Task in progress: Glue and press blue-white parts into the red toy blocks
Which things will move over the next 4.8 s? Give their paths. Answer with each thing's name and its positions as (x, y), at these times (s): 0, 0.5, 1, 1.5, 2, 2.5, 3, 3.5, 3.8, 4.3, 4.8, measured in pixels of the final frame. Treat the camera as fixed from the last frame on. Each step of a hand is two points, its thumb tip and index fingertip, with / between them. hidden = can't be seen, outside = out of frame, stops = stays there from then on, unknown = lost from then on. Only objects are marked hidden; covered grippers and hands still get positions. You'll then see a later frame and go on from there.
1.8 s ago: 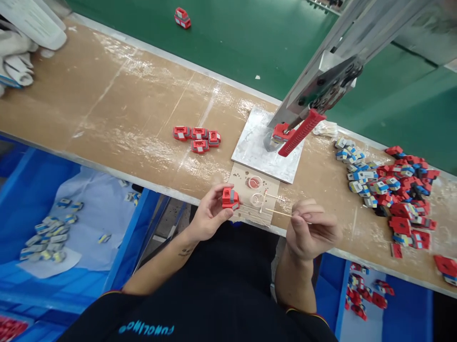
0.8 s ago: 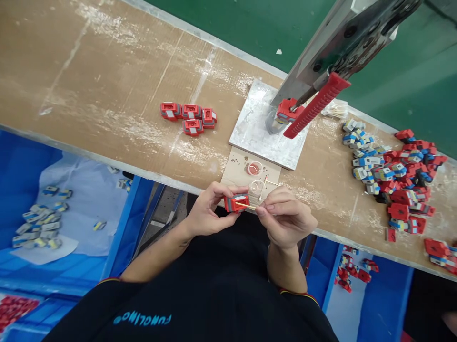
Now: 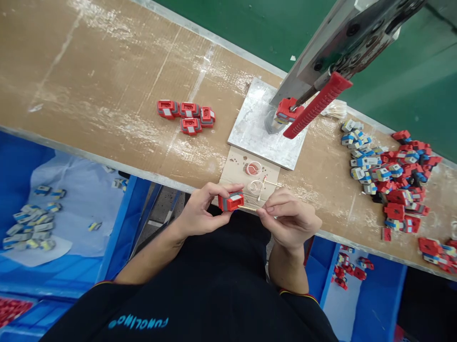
red toy block: (231, 201) (225, 193) (237, 198) (234, 199) (233, 198) (221, 188) (217, 186) (256, 189) (269, 197) (266, 201) (261, 219)
wooden glue swab: (249, 208) (261, 189) (254, 200) (252, 199) (256, 204) (256, 189) (256, 189) hidden hidden hidden hidden
blue-white toy part: hidden hidden hidden hidden hidden hidden hidden (322, 202) (293, 219) (269, 219) (266, 237)
left hand: (233, 210)/(229, 201) (228, 203)/(224, 189) (239, 213)/(234, 192) (236, 213)/(233, 194) (233, 209)/(235, 194) (223, 197)/(215, 184) (220, 194)/(211, 180) (255, 208)/(249, 186) (272, 230)/(270, 193) (268, 232)/(269, 213) (258, 242)/(270, 216)
right hand: (257, 206)/(265, 217) (262, 184)/(266, 193) (260, 200)/(269, 212) (258, 198)/(266, 211) (267, 200)/(278, 215) (287, 192)/(293, 178) (338, 140)/(339, 136) (315, 204)/(329, 202) (294, 228)/(295, 212) (273, 232)/(278, 204) (271, 257)/(273, 210)

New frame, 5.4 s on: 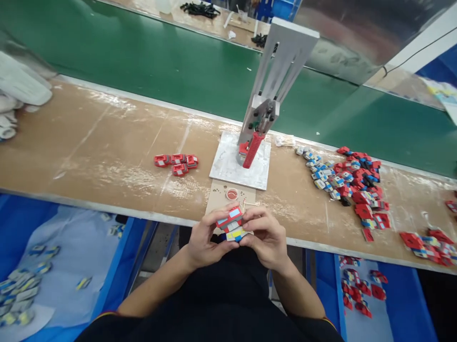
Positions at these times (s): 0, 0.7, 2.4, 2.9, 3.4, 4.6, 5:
red toy block: (230, 218) (232, 222) (197, 165) (221, 209) (230, 234) (186, 158) (194, 165)
blue-white toy part: (236, 234) (240, 237) (190, 181) (224, 225) (232, 247) (196, 166) (200, 175)
red toy block: hidden hidden (288, 104) (285, 191) stops
red press lever: (253, 150) (253, 150) (253, 150) (253, 150) (253, 150) (256, 156) outside
left hand: (238, 245)/(229, 211) (243, 254)/(234, 218) (190, 181)/(189, 181) (225, 239)/(218, 208) (231, 262)/(228, 225) (200, 170)/(188, 156) (203, 180)/(194, 163)
right hand: (237, 238)/(242, 228) (247, 244)/(245, 237) (281, 104)/(285, 103) (280, 195)/(286, 185) (233, 256)/(236, 222) (249, 189)/(243, 173) (350, 41)/outside

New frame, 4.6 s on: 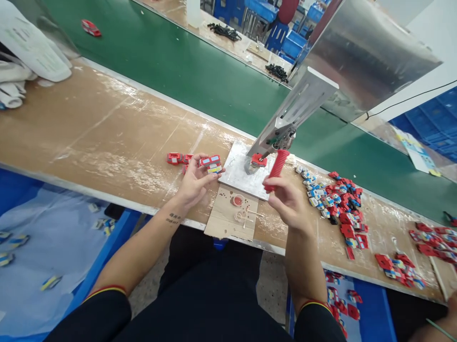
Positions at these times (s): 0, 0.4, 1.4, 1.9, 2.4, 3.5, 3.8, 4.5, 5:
red toy block: (209, 161) (215, 169) (228, 158) (254, 156) (257, 161) stops
wooden glue swab: hidden hidden hidden hidden hidden hidden hidden (245, 216) (235, 216)
blue-white toy part: (214, 170) (216, 178) (243, 170) (252, 167) hidden hidden hidden (254, 167) (254, 167)
red toy block: (284, 205) (284, 205) (284, 205) (284, 205) (284, 205) (284, 205) (284, 204) (220, 218) (219, 218)
assembled red and blue-white toy: (258, 161) (258, 161) (299, 148) (327, 172) stops
red press lever: (276, 170) (348, 70) (337, 79) (337, 79) (289, 167) (270, 162) stops
left hand: (219, 174)/(207, 159) (220, 183)/(212, 167) (231, 171)/(225, 160) (251, 165)/(249, 154) (254, 167)/(250, 159) (253, 170)/(254, 162) (242, 173)/(240, 154) (212, 217)/(218, 210) (222, 225)/(221, 213)
right hand: (269, 198)/(264, 183) (381, 113)/(394, 66) (294, 140)/(298, 139) (366, 93)/(363, 67) (284, 164)/(287, 158) (294, 202)/(302, 195) (281, 206)/(281, 202) (253, 222)/(253, 215) (237, 216)/(233, 219)

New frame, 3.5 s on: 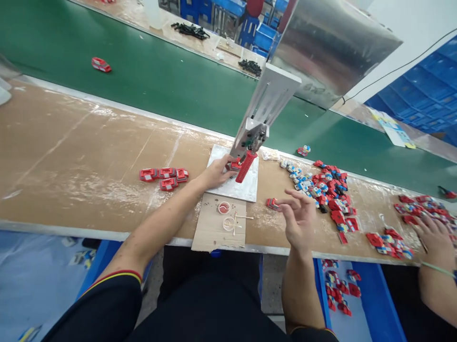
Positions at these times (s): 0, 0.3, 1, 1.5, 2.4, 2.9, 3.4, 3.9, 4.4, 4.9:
wooden glue swab: hidden hidden (232, 224) (221, 226) (232, 225) (218, 245) (219, 243) (219, 246) (227, 224) (217, 238)
red toy block: (272, 203) (273, 202) (204, 232) (204, 231) (198, 243) (208, 249) (208, 247) (206, 248) (203, 237) (209, 240)
left hand: (236, 173)/(235, 164) (222, 180)/(216, 160) (194, 235)/(201, 224) (208, 239)/(206, 226) (211, 248)/(204, 233) (217, 255)/(216, 242) (216, 253)/(215, 241) (214, 250)/(214, 238) (213, 242)/(211, 230) (220, 249)/(219, 232)
right hand: (278, 202)/(286, 193) (270, 204)/(270, 200) (241, 228)/(240, 221) (223, 226)/(218, 231) (238, 227)/(240, 230) (226, 245)/(233, 244) (225, 246)/(232, 246) (225, 247)/(228, 252) (227, 222)/(227, 227) (223, 240)/(229, 245)

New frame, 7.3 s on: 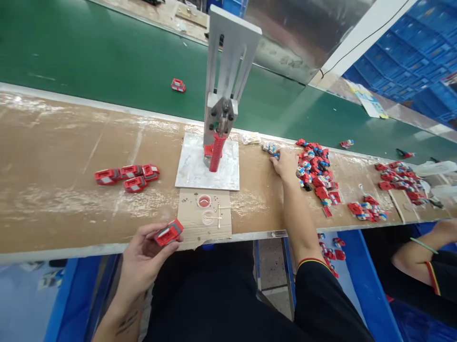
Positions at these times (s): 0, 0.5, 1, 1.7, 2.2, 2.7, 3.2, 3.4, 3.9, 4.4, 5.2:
red toy block: (208, 151) (208, 151) (208, 151) (208, 151) (208, 151) (208, 151) (208, 151) (208, 151) (208, 151) (208, 151) (214, 186)
red toy block: (169, 233) (195, 233) (199, 222) (203, 225) (201, 241) (155, 204) (163, 207) (160, 199) (139, 203) (155, 202) (159, 197)
blue-white toy part: (276, 155) (247, 219) (228, 225) (213, 233) (206, 256) (150, 217) (163, 219) (161, 211) (145, 215) (160, 213) (165, 206)
red toy block: (179, 85) (179, 85) (179, 85) (179, 85) hidden hidden (242, 116) (252, 175) (252, 178) stops
red press lever: (217, 152) (217, 152) (217, 152) (217, 152) (217, 152) (217, 152) (217, 152) (217, 152) (217, 160) (254, 10) (254, 10)
left hand: (178, 238)/(167, 226) (200, 241)/(199, 222) (205, 235)/(205, 213) (213, 243)/(207, 224) (204, 263)/(198, 231) (143, 222)/(145, 198) (153, 223)/(157, 202) (159, 214)/(156, 194) (144, 220)/(140, 198) (158, 218)/(150, 198) (169, 209)/(158, 191)
right hand: (273, 157)/(275, 152) (242, 227)/(247, 213) (225, 237)/(228, 218) (209, 242)/(216, 226) (208, 279)/(198, 229) (228, 104)/(229, 95) (233, 132)/(234, 128) (254, 183)/(253, 178) (215, 196)/(215, 185) (256, 144)/(249, 143) (217, 185)/(208, 187)

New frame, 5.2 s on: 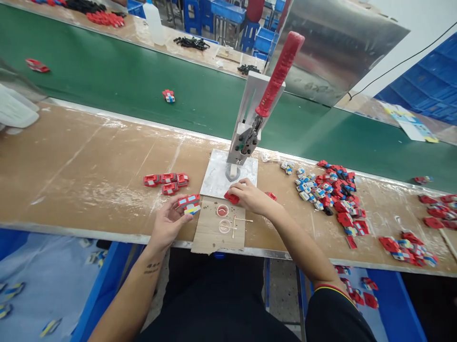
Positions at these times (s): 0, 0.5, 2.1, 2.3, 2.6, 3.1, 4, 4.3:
red toy block: (232, 198) (235, 196) hidden hidden hidden (267, 196) (292, 202) (294, 203)
red toy block: (188, 201) (190, 195) (234, 164) stops
blue-white toy part: (191, 210) (193, 203) (233, 175) hidden hidden hidden hidden hidden
red press lever: (280, 75) (280, 75) (282, 81) (249, 177) (243, 178) (242, 178) (239, 169) (239, 169)
left hand: (195, 213)/(187, 197) (194, 205)/(192, 192) (234, 171)/(228, 168) unknown
right hand: (235, 197)/(227, 198) (239, 197)/(232, 198) (252, 115)/(264, 83) (241, 158)/(239, 156) (252, 177)/(256, 164) (234, 194)/(248, 185) (286, 204)/(291, 194) (290, 207)/(290, 200)

